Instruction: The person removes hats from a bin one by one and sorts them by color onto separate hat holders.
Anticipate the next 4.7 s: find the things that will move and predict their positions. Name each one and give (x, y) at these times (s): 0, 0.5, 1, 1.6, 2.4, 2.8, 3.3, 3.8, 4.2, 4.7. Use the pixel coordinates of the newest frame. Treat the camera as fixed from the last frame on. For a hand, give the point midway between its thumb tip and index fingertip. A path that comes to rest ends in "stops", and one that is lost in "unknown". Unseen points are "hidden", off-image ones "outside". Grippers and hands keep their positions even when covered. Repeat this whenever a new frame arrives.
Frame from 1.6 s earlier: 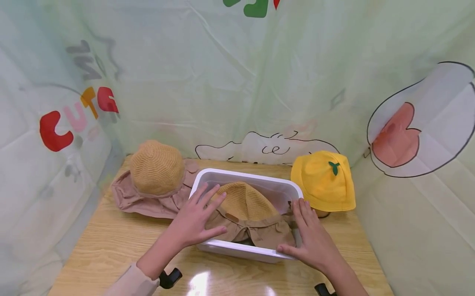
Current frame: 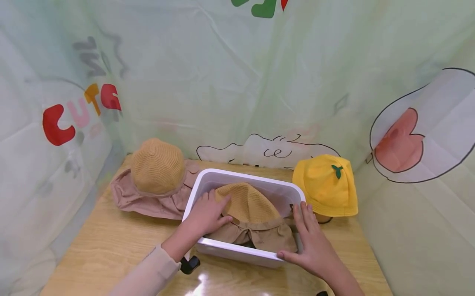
woven straw hat with brown fabric brim: (249, 216) (252, 216) (252, 213) (252, 214) (246, 214) (228, 208) (214, 188) (196, 169) (183, 159) (163, 148)
left hand: (242, 207) (243, 193) (243, 196) (243, 195) (236, 188) (218, 178) (191, 163) (165, 150) (147, 142) (122, 131)

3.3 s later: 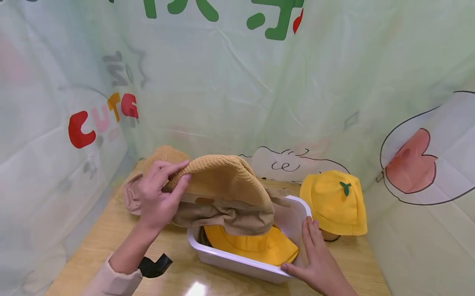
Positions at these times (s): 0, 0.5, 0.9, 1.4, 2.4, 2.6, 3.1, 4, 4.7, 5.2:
woven straw hat with brown fabric brim: (220, 194) (203, 176) (192, 166) (174, 155) (153, 142) (149, 141) (158, 146) (169, 154) (172, 150) (173, 159)
left hand: (200, 169) (177, 156) (161, 148) (138, 137) (113, 133) (111, 134) (123, 138) (146, 146) (169, 159) (179, 155)
right hand: (304, 240) (303, 240) (303, 240) (302, 240) (302, 241) (302, 241) (300, 240) (206, 175) (192, 147) (192, 153)

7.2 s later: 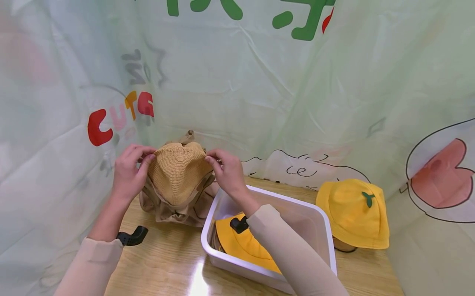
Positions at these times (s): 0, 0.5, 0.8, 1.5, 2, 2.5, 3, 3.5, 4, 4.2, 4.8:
left hand: (166, 154) (169, 153) (170, 154) (188, 159) (196, 165) (198, 162) (198, 161) (197, 160) stops
right hand: (217, 157) (217, 157) (218, 158) (215, 154) (201, 162) (202, 158) (201, 159) (200, 157) stops

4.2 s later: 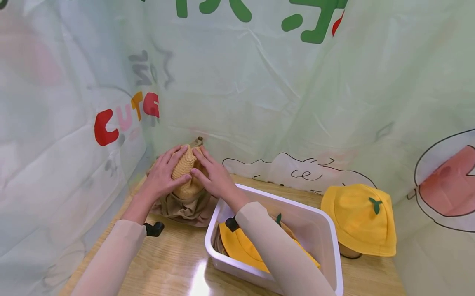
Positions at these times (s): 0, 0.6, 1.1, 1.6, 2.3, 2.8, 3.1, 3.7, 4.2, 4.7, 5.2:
left hand: (200, 161) (199, 162) (200, 161) (200, 161) (196, 163) (199, 163) (198, 164) (200, 163) (216, 188) (242, 230) (245, 236)
right hand: (203, 160) (203, 160) (203, 160) (203, 159) (199, 168) (199, 167) (198, 168) (207, 167) (234, 172) (263, 192) (281, 217)

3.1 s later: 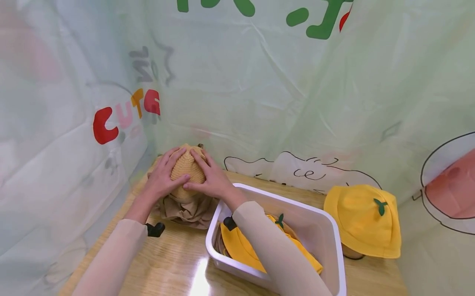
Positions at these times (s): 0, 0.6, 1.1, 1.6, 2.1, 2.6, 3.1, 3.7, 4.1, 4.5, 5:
yellow bucket hat with green sprout: (248, 248) (248, 248) (248, 248) (248, 248) (248, 248) (248, 248) (274, 253) (275, 253) (282, 251) (289, 240) (298, 231)
left hand: (199, 163) (201, 162) (218, 189) (243, 231) (247, 238) (247, 237) unknown
right hand: (200, 167) (208, 166) (236, 171) (265, 192) (283, 218) (287, 228) (283, 230) (283, 232) (292, 224) (302, 215) (308, 211)

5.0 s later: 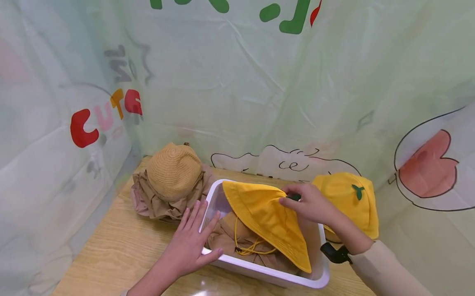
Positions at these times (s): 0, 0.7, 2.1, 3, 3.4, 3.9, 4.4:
yellow bucket hat with green sprout: (270, 218) (276, 211) (330, 192) (360, 191) (376, 193) (398, 196) (420, 196)
right hand: (289, 201) (301, 195) (365, 177) (406, 174) (423, 178) (450, 178) (472, 178)

